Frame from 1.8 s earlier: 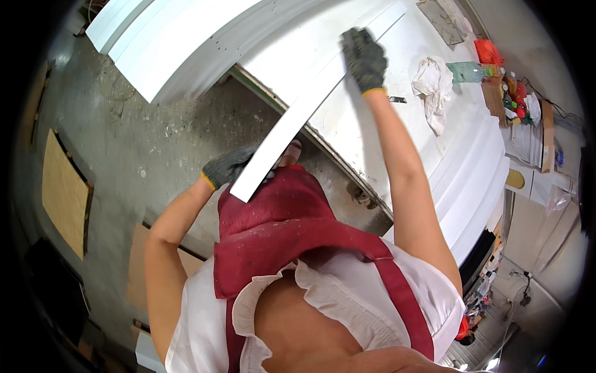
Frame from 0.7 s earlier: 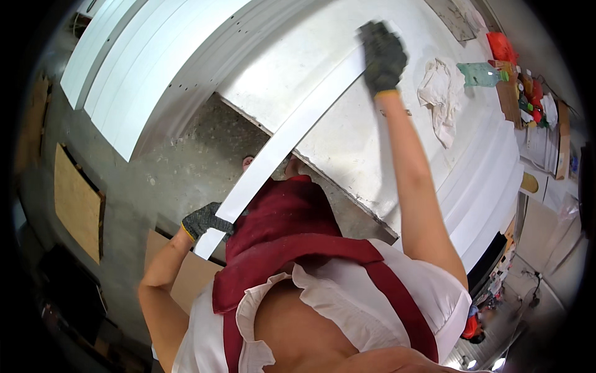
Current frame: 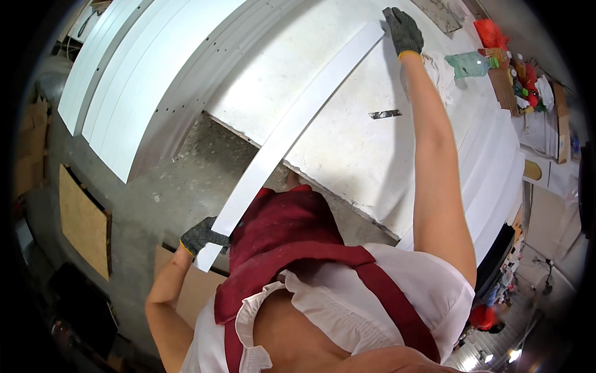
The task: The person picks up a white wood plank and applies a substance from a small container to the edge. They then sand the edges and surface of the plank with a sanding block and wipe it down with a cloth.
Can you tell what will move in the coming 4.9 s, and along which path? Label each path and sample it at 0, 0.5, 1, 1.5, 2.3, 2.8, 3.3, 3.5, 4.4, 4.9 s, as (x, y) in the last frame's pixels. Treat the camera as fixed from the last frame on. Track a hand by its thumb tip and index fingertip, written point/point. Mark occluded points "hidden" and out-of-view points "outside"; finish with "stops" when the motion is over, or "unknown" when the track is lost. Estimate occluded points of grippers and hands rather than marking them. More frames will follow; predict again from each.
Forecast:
white wood plank: (282, 142) (281, 136) (283, 142) (289, 145) (292, 135) (288, 143) (274, 142) (285, 128) (269, 158) (277, 146)
gray sanding block: (386, 22) (371, 20) (377, 25) (371, 22) (387, 17) (247, 183) (336, 49) (249, 164) (252, 122) (393, 36)
left hand: (230, 241)/(238, 225) (227, 242)/(237, 227) (231, 244)/(235, 233) (234, 245)/(239, 232) (238, 239)/(242, 230) (240, 243)/(240, 228) (225, 237)/(218, 212) (226, 236)/(218, 211) (240, 234)/(242, 203) (242, 232)/(245, 202)
right hand: (381, 18)/(384, 12) (368, 17)/(373, 11) (376, 26)/(378, 17) (368, 20)/(373, 12) (393, 25)/(392, 14) (256, 187)/(241, 179) (334, 63)/(332, 47) (259, 177)/(245, 162) (268, 131)/(264, 116) (390, 32)/(395, 27)

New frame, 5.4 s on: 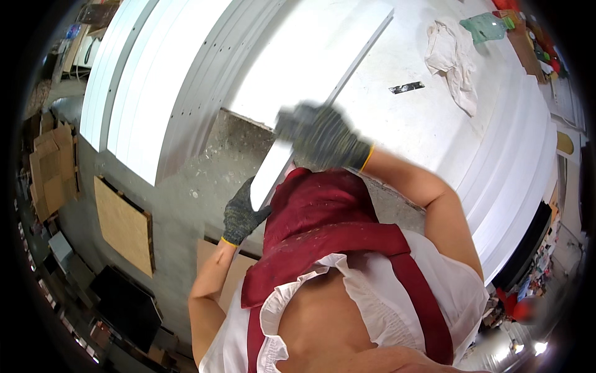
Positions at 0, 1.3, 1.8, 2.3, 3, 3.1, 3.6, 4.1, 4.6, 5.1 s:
white wood plank: (310, 101) (308, 100) (304, 103) (303, 111) (303, 110) (299, 112) (302, 107) (307, 100) (297, 124) (279, 160)
gray sanding block: (284, 125) (376, 7) (354, 14) (377, 20) (350, 64) (345, 65) (385, 14) (386, 16) (323, 63) (276, 137)
left hand: (270, 209)/(255, 178) (263, 202)/(248, 169) (263, 202)/(247, 170) (266, 202)/(249, 170) (266, 204)/(250, 170) (265, 203)/(250, 170) (266, 204)/(249, 169) (267, 201)/(251, 168) (269, 200)/(257, 173) (265, 214)/(263, 191)
right hand: (300, 135)/(284, 122) (372, 17)/(371, 3) (351, 26)/(346, 9) (370, 36)/(369, 23) (355, 72)/(348, 51) (356, 72)/(346, 53) (384, 26)/(381, 12) (381, 22)/(380, 8) (328, 74)/(324, 62) (291, 147)/(276, 133)

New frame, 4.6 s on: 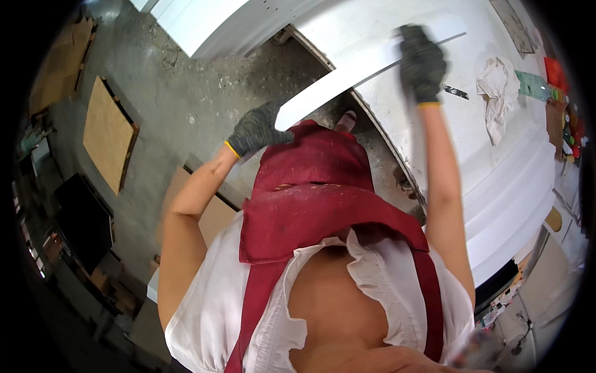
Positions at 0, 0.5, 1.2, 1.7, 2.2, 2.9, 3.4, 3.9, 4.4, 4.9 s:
white wood plank: (352, 75) (318, 98) (351, 88) (343, 82) (335, 79) (339, 91) (344, 49) outside outside outside
gray sanding block: (404, 37) (334, 73) (428, 40) (296, 115) (398, 30) (419, 37) (399, 99) (403, 99) (406, 102) (409, 105)
left hand: (291, 132)/(289, 101) (281, 144)/(287, 122) (258, 155)/(267, 122) (272, 151)/(279, 133) (286, 136)/(288, 107) (273, 163)/(286, 143) (274, 132)/(275, 81) outside outside outside
right hand: (403, 47)/(405, 37) (342, 88)/(335, 70) (431, 52)/(432, 41) (304, 122)/(294, 110) (393, 53)/(395, 43) (418, 52)/(422, 36) (387, 111)/(402, 92) (390, 111)/(404, 93) (393, 111)/(407, 95) (395, 112)/(410, 96)

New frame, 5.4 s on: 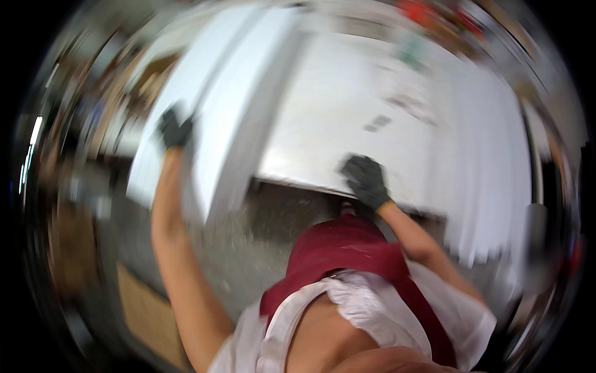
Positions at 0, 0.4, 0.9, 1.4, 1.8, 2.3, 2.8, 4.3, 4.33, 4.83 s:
gray sanding block: (351, 166) (349, 166) (350, 167) (406, 145) (409, 152) stops
white wood plank: hidden hidden hidden (531, 190) (527, 178) (525, 161) hidden hidden hidden hidden
left hand: (195, 120)/(178, 108) (194, 118)/(179, 105) (243, 116)/(234, 95) (312, 134)/(308, 119) (307, 134)/(303, 120) (305, 136)/(302, 124) (319, 137)/(316, 123) (324, 133)/(319, 120) (324, 133)/(319, 121) (356, 171)/(354, 157)
right hand: (351, 183)/(346, 171) (347, 181)/(344, 167) (343, 184)/(340, 168) (396, 156)/(401, 140) (518, 164)/(530, 166) (512, 160)/(523, 159) (520, 177)/(530, 174) (432, 120)/(434, 111) (430, 119)/(432, 110) (402, 110)/(404, 103)

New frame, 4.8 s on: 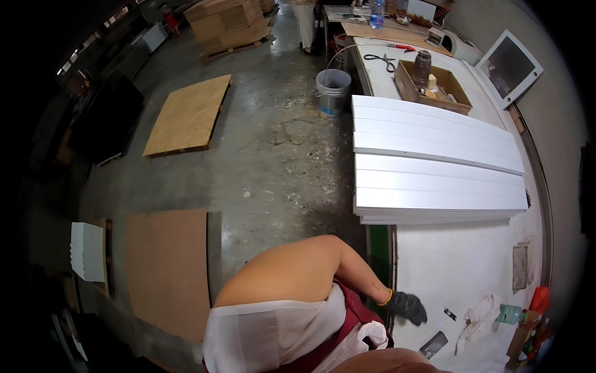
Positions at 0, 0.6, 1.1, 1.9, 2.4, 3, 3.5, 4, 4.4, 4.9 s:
white wood plank: hidden (418, 277) (408, 270) (413, 272) (408, 273) (403, 272) (416, 273) (416, 273) (424, 276) (426, 278)
small metal blade: (450, 314) (450, 314) (450, 314) (430, 308) (424, 313) (402, 317) (393, 285) (397, 290) (435, 279) (487, 291)
left hand: (415, 308)/(426, 302) (324, 242)/(329, 244) (316, 246)/(318, 245) (345, 262)/(355, 254) (355, 261)/(365, 257) (359, 280)/(368, 278) (387, 282)/(385, 287) (406, 281)/(407, 282) (427, 271)/(432, 264) (406, 283)/(425, 268)
right hand: (469, 329)/(474, 327) (428, 277)/(429, 273) (404, 293)/(407, 290) (434, 311)/(434, 309) (388, 308)/(419, 303) (385, 317)/(393, 309) (385, 291)/(388, 287) (401, 294)/(399, 289) (428, 291)/(427, 288) (482, 297)/(483, 297)

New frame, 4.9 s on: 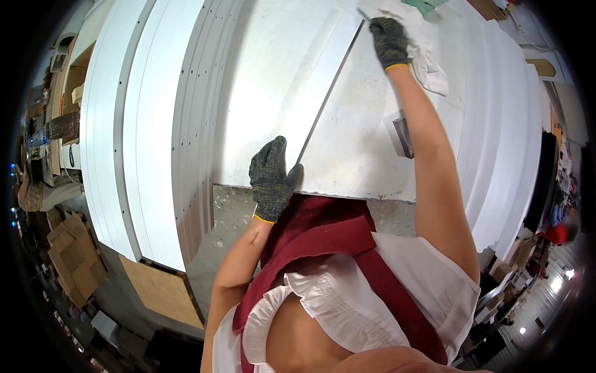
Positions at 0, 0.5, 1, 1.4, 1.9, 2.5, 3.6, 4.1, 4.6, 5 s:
small metal blade: (364, 16) (343, 15) (346, 11) (303, 82) (332, 0) (333, 6) (329, 4) (324, 14) (308, 34) (322, 18)
right hand: (370, 25)/(371, 22) (358, 27)/(351, 18) (355, 22)/(355, 14) (318, 88)/(300, 80) (350, 13)/(338, 3) (353, 19)/(337, 5) (348, 11)/(338, 1) (340, 20)/(331, 13) (331, 40)/(313, 30) (337, 28)/(323, 19)

